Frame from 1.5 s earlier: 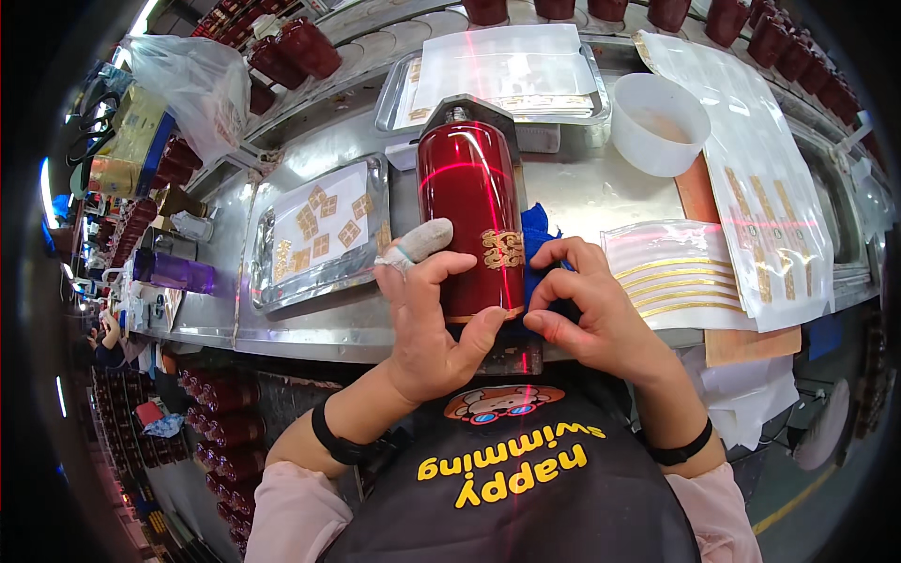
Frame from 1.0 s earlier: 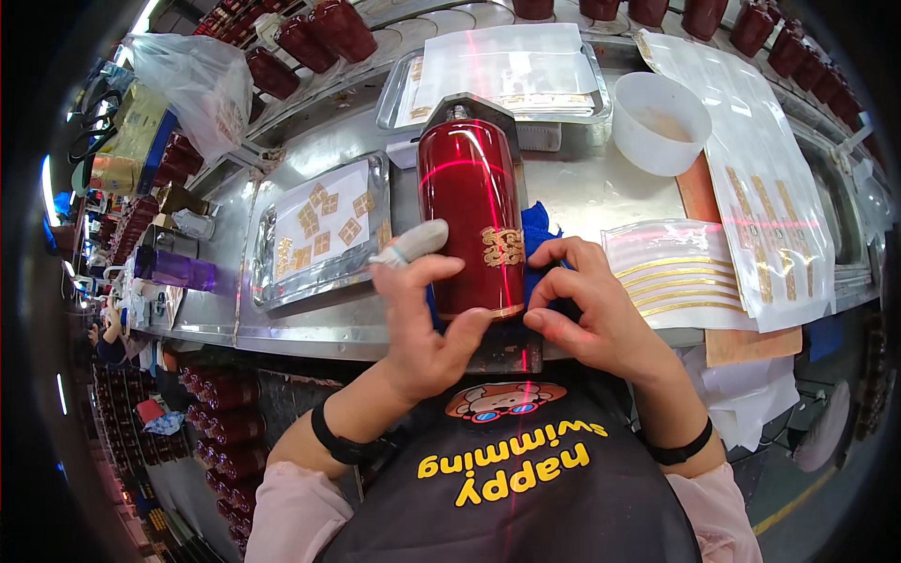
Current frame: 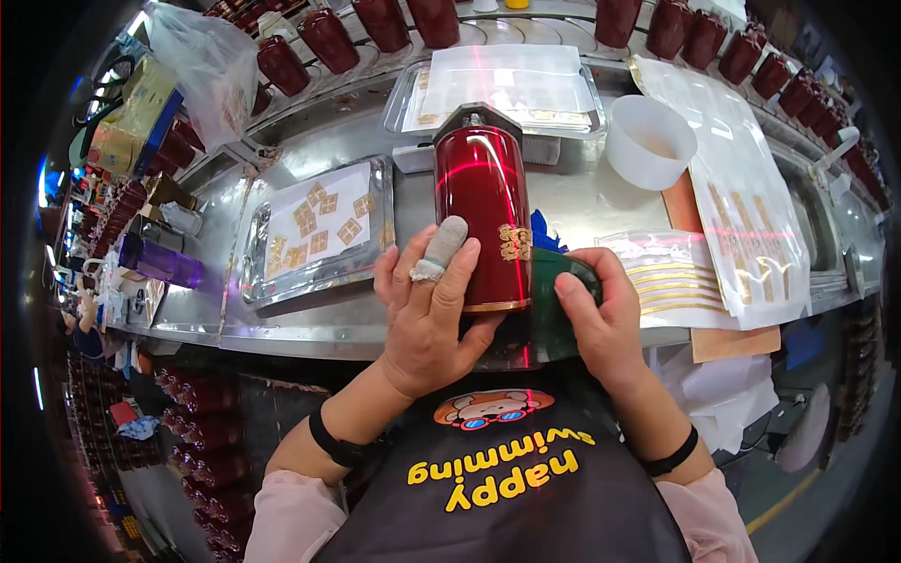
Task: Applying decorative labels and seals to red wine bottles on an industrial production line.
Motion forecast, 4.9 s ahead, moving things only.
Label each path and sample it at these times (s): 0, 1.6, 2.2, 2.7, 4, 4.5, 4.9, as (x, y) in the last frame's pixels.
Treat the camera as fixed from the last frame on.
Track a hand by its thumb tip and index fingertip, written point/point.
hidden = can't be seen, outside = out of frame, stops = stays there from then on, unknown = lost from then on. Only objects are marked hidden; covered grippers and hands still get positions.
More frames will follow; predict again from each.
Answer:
left hand: (485, 314)/(471, 243) (510, 315)/(462, 220) (507, 313)/(452, 226) (488, 312)/(401, 237) (503, 324)/(444, 243) (500, 317)/(458, 247) (498, 326)/(436, 241)
right hand: (545, 279)/(552, 265) (554, 281)/(560, 271) (550, 288)/(557, 276) (564, 281)/(569, 267) (561, 267)/(565, 255) stops

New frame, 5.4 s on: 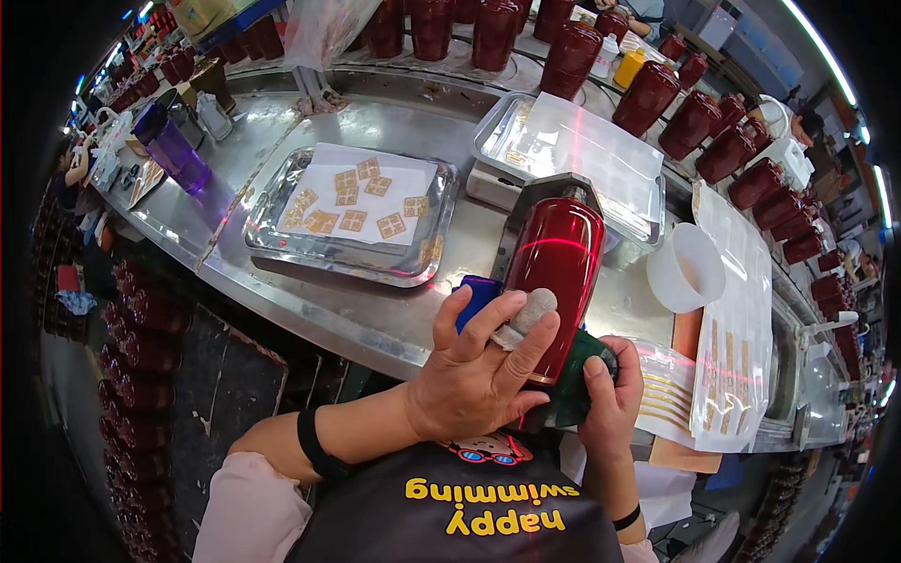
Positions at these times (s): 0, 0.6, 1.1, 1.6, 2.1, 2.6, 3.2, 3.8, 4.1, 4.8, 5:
green squeegee: (579, 376) (601, 342) (603, 348) (607, 378) (643, 374) (640, 356) (648, 371) hidden hidden hidden hidden
square gold character decal: (369, 169) (369, 169) (369, 169) (369, 169) (370, 163) (371, 158) (377, 143) (555, 289) (558, 273) stops
left hand: (533, 398)/(542, 315) (525, 382)/(504, 280) (510, 376)/(486, 279) (488, 384)/(516, 363) (415, 187)/(419, 166) (368, 149)/(362, 149) (367, 143)/(366, 144) (560, 270)/(558, 265) (512, 321)/(523, 229) (549, 284)/(514, 206) (547, 260)/(526, 204)
right hand: (588, 358)/(593, 348) (591, 356)/(609, 338) (578, 379)/(593, 353) (611, 367)/(614, 363) (663, 365)/(662, 352) (656, 346)/(656, 337) (661, 361)/(661, 350) (610, 334)/(593, 291) (590, 338)/(588, 278) (577, 334)/(573, 274) (592, 331)/(573, 269)

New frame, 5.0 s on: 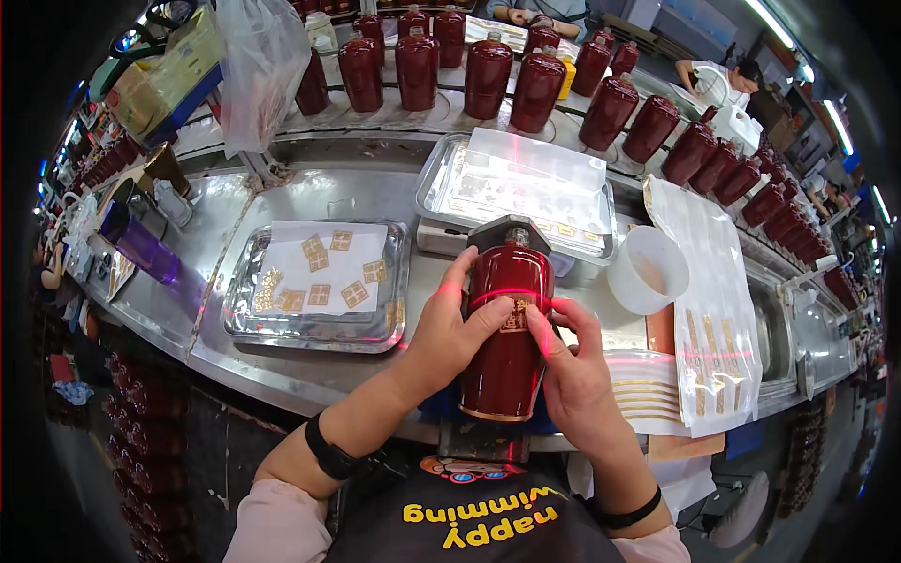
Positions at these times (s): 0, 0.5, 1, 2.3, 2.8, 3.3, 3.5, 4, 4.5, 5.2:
green squeegee: hidden hidden hidden hidden hidden (549, 384) (546, 382) (543, 376) (564, 336) (549, 288)
right hand: (561, 359)/(528, 310) (562, 356)/(537, 298) (562, 357)/(541, 300) (557, 363)/(536, 301) (557, 359)/(537, 300) (561, 360)/(556, 331) (559, 360)/(556, 330) (560, 356)/(554, 333) (566, 323)/(573, 300) (547, 292)/(544, 276)

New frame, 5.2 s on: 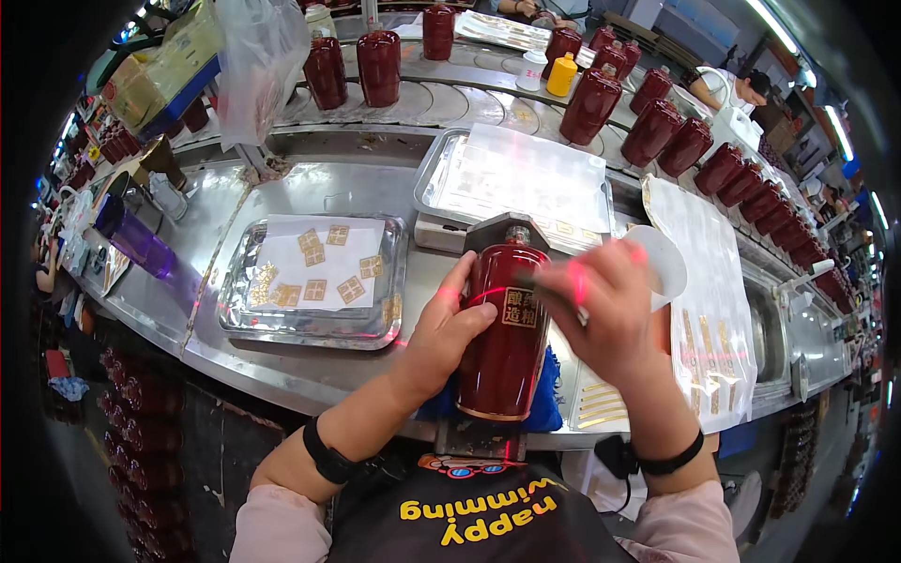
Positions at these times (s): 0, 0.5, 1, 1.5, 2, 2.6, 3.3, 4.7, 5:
red bottle with gold decoration: (504, 331) (502, 329) (508, 328) (505, 325) (507, 329) (496, 358) (194, 516) outside outside
green squeegee: (549, 289) (555, 236) (552, 317) (485, 341) (582, 276) hidden hidden hidden hidden
square gold character decal: (521, 308) (521, 308) (521, 308) (521, 308) (521, 308) (497, 358) (213, 494) hidden hidden
plain red bottle: (379, 68) (379, 68) (379, 68) (379, 68) (379, 68) (590, 98) hidden hidden hidden
left hand: (491, 306)/(479, 260) (499, 311)/(478, 259) (508, 395)/(499, 303) (470, 408)/(451, 324) (479, 360)/(473, 286) (524, 266)/(527, 276) (154, 472)/(155, 457) outside outside
right hand: (547, 292)/(545, 276) (551, 240)/(562, 228) (549, 292)/(554, 285) (489, 354)/(485, 337) (567, 283)/(578, 264) (593, 96)/(587, 84) (349, 328)/(351, 297) (272, 220)/(283, 202) (279, 161)/(291, 147)

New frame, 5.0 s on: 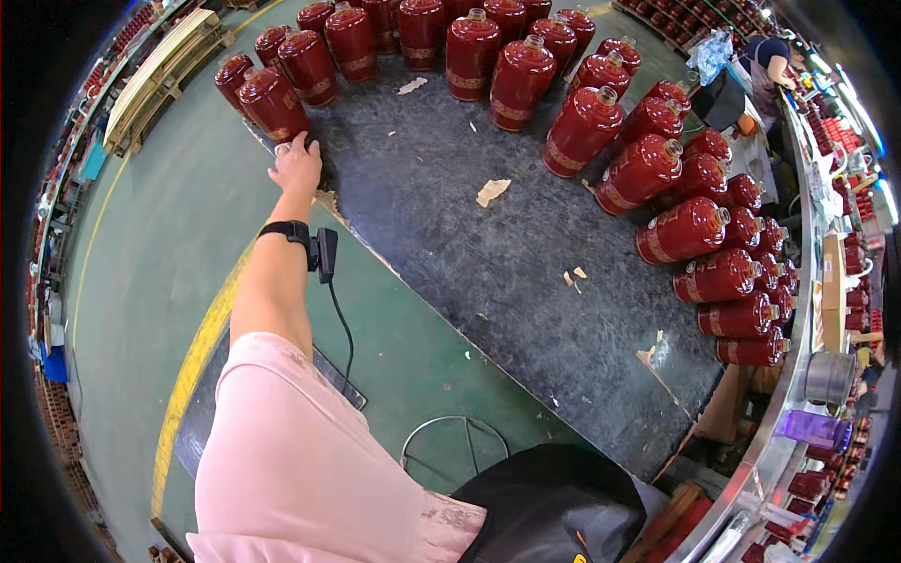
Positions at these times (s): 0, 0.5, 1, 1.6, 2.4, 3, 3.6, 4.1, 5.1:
plain red bottle: hidden hidden outside (761, 550) (758, 533) stops
left hand: (317, 145)/(303, 132) (391, 125)/(375, 107) unknown

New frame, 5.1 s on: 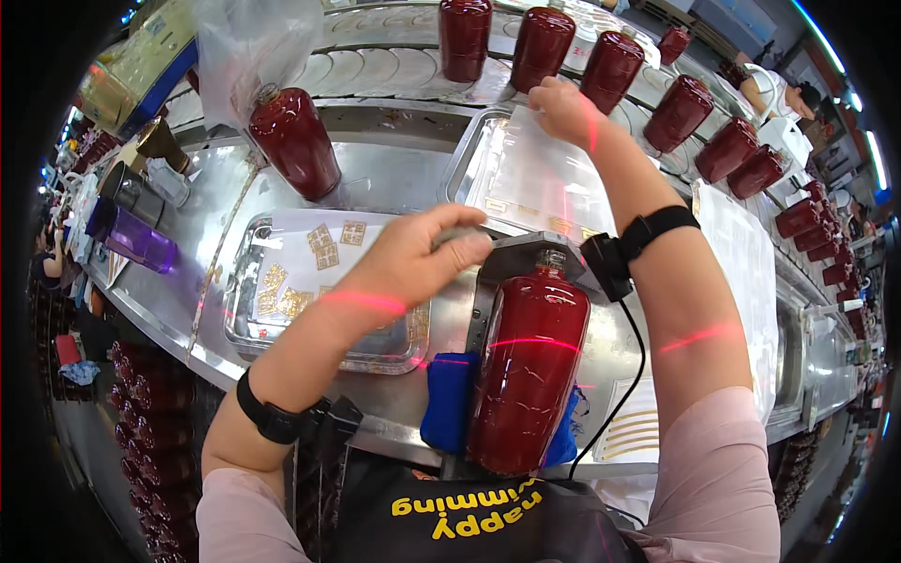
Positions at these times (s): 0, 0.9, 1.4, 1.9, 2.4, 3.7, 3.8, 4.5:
green squeegee: hidden hidden hidden (640, 177) (698, 146) (851, 392) (846, 408) (710, 479)
translucent white cover sheet: (549, 172) (560, 163) (578, 161) (591, 149) (637, 118) (845, 392) (837, 392) (691, 483)
rectangular gold label: hidden hidden hidden hidden hidden (796, 377) (795, 381) (752, 414)
left hand: (482, 244)/(483, 223) (544, 127)/(542, 131) (530, 211)/(555, 213) (538, 187)/(562, 179) (529, 176)/(550, 164) (798, 386)/(795, 373) (794, 394)/(789, 380) (754, 407)/(752, 404)
right hand: (544, 113)/(533, 105) (576, 170)/(582, 159) (562, 177)/(568, 173) (618, 143)/(613, 143) (680, 103)/(669, 103) (865, 384)/(866, 374) (859, 398)/(860, 390) (729, 462)/(724, 457)

